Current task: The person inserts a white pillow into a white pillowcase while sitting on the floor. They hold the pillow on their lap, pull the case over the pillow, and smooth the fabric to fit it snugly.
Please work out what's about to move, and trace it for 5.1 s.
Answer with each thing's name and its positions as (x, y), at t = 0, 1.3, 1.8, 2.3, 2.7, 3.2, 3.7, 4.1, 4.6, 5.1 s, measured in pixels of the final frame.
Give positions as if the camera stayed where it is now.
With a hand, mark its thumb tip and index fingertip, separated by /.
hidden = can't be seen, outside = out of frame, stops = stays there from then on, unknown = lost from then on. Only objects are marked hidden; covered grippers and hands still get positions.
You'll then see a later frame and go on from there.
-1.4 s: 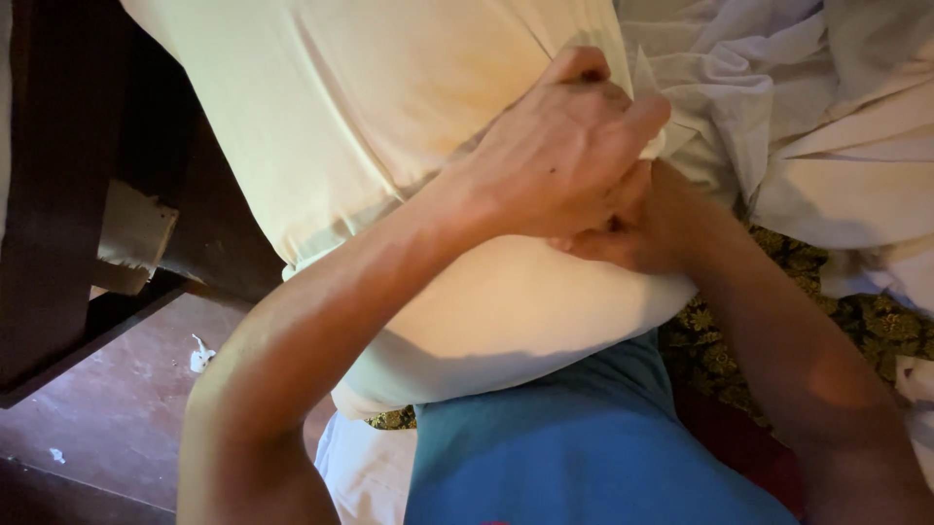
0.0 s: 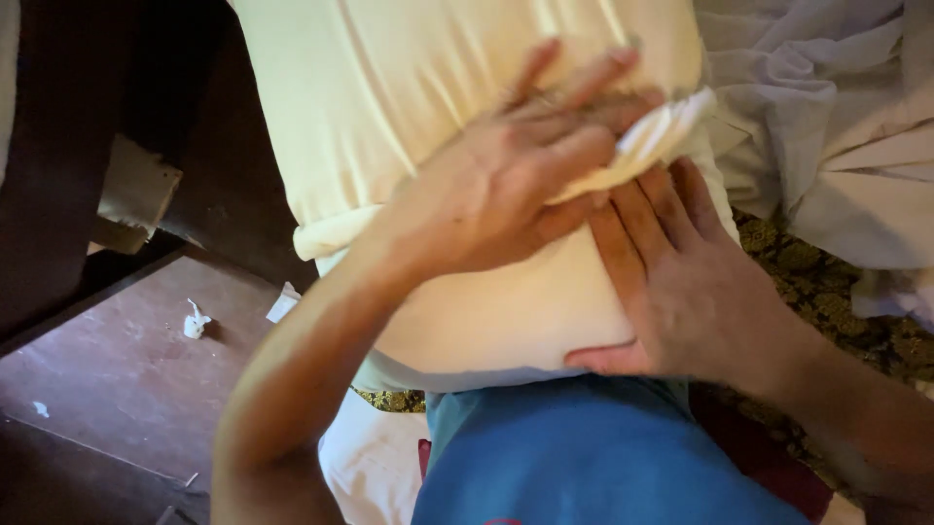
white pillow: (504, 314) (521, 291) (468, 278) (482, 270) (500, 204) (496, 283) (556, 192) (635, 211) (650, 187) (535, 226)
cream-white pillowcase: (452, 80) (429, 83) (415, 76) (404, 90) (394, 69) (327, 135) (333, 118) (333, 145) (341, 171) (361, 194)
left hand: (605, 190)/(616, 169) (532, 195)/(518, 168) (421, 171)/(406, 165) (433, 193)/(418, 178) (351, 179)/(337, 170) (404, 251)/(383, 241) (393, 238)/(383, 237) (408, 283)/(422, 287) (428, 301)/(441, 291) (416, 293)/(389, 282)
right hand: (567, 356)/(591, 192) (535, 292)/(532, 198) (492, 331)/(449, 222) (496, 303)/(466, 204) (462, 319)/(392, 219) (483, 296)/(468, 238) (470, 304)/(455, 245) (556, 358)/(533, 286) (598, 332)/(556, 286) (535, 328)/(443, 296)

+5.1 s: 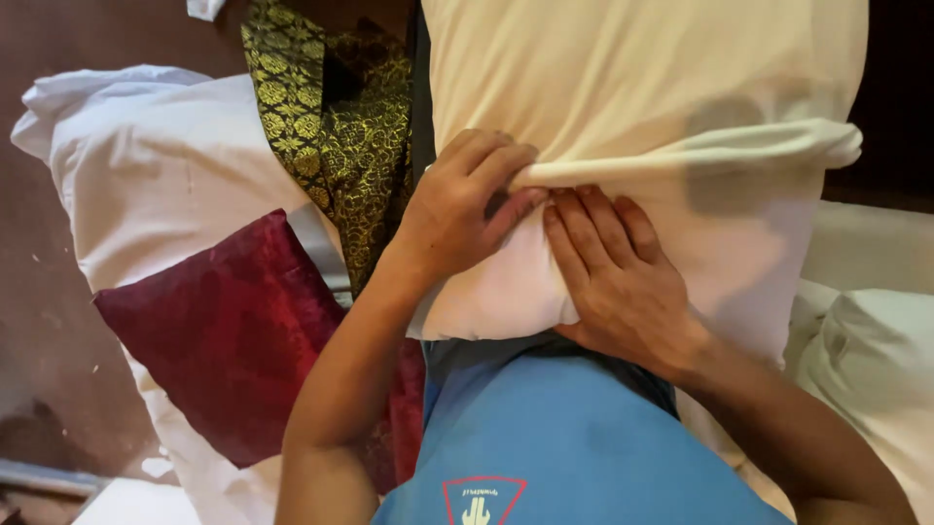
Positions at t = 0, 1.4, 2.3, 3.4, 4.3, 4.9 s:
white pillow: (679, 255) (633, 252) (613, 248) (713, 257) (593, 294) (694, 259)
cream-white pillowcase: (642, 73) (613, 62) (601, 59) (666, 60) (685, 29) outside
left hand: (542, 184)/(534, 147) (499, 193)/(495, 188) (454, 189)/(468, 186) (569, 215)/(613, 192) (670, 203)/(712, 189) (770, 163)/(779, 112)
right hand: (547, 292)/(546, 208) (511, 295)/(494, 209) (480, 306)/(448, 228) (550, 275)/(571, 193) (609, 256)/(645, 168) (707, 296)/(772, 190)

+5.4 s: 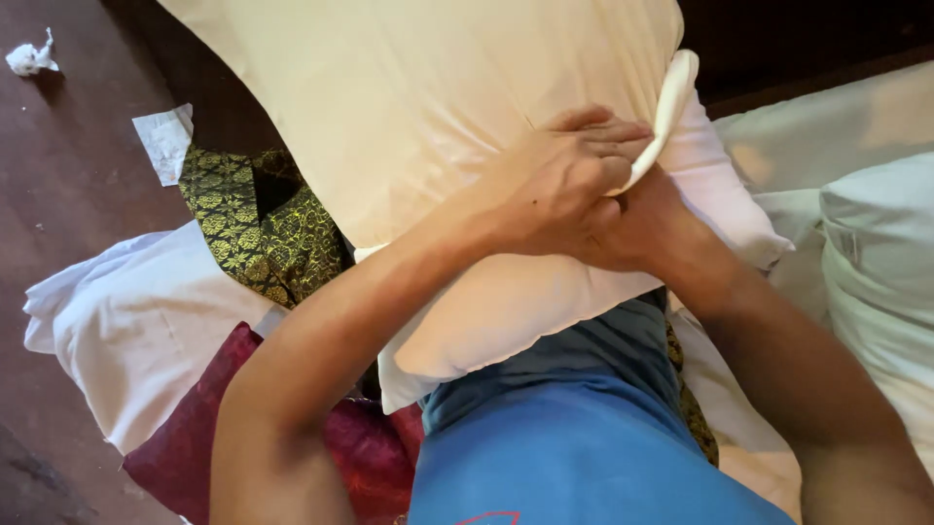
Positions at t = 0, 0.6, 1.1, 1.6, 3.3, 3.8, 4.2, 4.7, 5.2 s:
white pillow: (540, 292) (539, 251) (540, 292) (558, 258) (579, 189) (581, 242) (549, 249) (561, 256) (543, 241)
cream-white pillowcase: (445, 80) (387, 72) (423, 86) (369, 60) (381, 77) (527, 63) (519, 60) (492, 95) (469, 75)
left hand: (606, 199)/(623, 180) (609, 102)/(633, 38) (646, 173)/(663, 146) (647, 98)/(661, 47) (451, 153)/(328, 32) (441, 186)/(358, 134) (406, 215)/(397, 181) (400, 255)/(409, 225) (407, 227)/(387, 176)
right hand: (555, 234)/(569, 169) (593, 305)/(622, 140) (566, 257)/(583, 185) (651, 254)/(672, 124) (705, 200)/(707, 197) (409, 397)/(395, 381) (426, 424)/(424, 366) (409, 340)/(419, 245) (422, 358)/(417, 244)

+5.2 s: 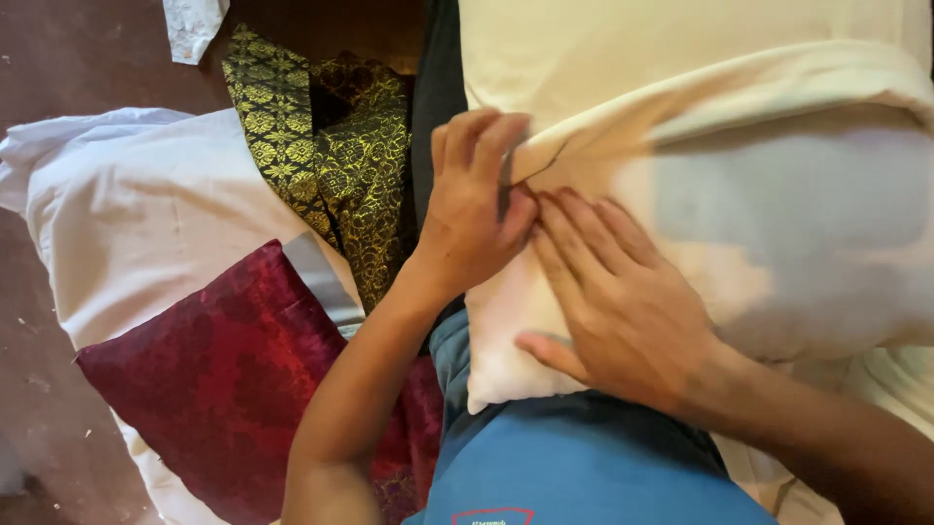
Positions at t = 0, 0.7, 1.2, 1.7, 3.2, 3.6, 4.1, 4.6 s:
white pillow: (693, 241) (751, 217) (774, 211) (784, 229) (674, 280) (649, 283) (670, 298) (661, 283)
cream-white pillowcase: (671, 36) (698, 22) outside (686, 14) outside (682, 10) (699, 19) outside
left hand: (523, 187)/(530, 125) (581, 201)/(620, 169) (653, 158)/(675, 142) (659, 212)/(693, 199) (797, 156)/(813, 94) (853, 192)/(855, 175) (835, 199)/(882, 162) (828, 189)/(793, 172)
right hand: (511, 330)/(540, 208) (554, 262)/(592, 188) (575, 318)/(659, 168) (590, 246)/(616, 188) (727, 301)/(815, 193) (729, 260)/(749, 200) (740, 325)/(860, 205) (700, 358)/(788, 196)

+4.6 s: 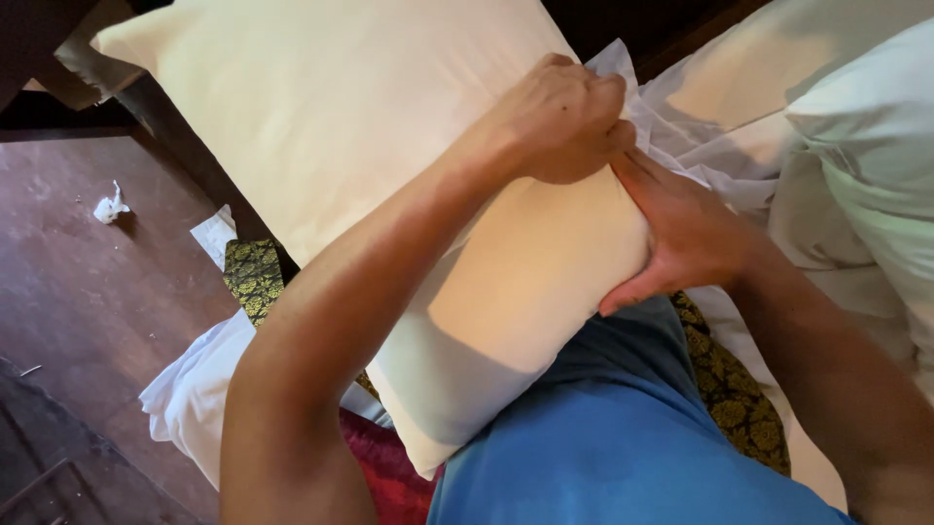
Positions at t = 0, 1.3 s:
white pillow: (533, 270) (496, 322)
cream-white pillowcase: (358, 95) (358, 139)
left hand: (621, 119)/(591, 120) (511, 225)/(530, 190)
right hand: (611, 316)/(590, 144) (539, 231)/(527, 200)

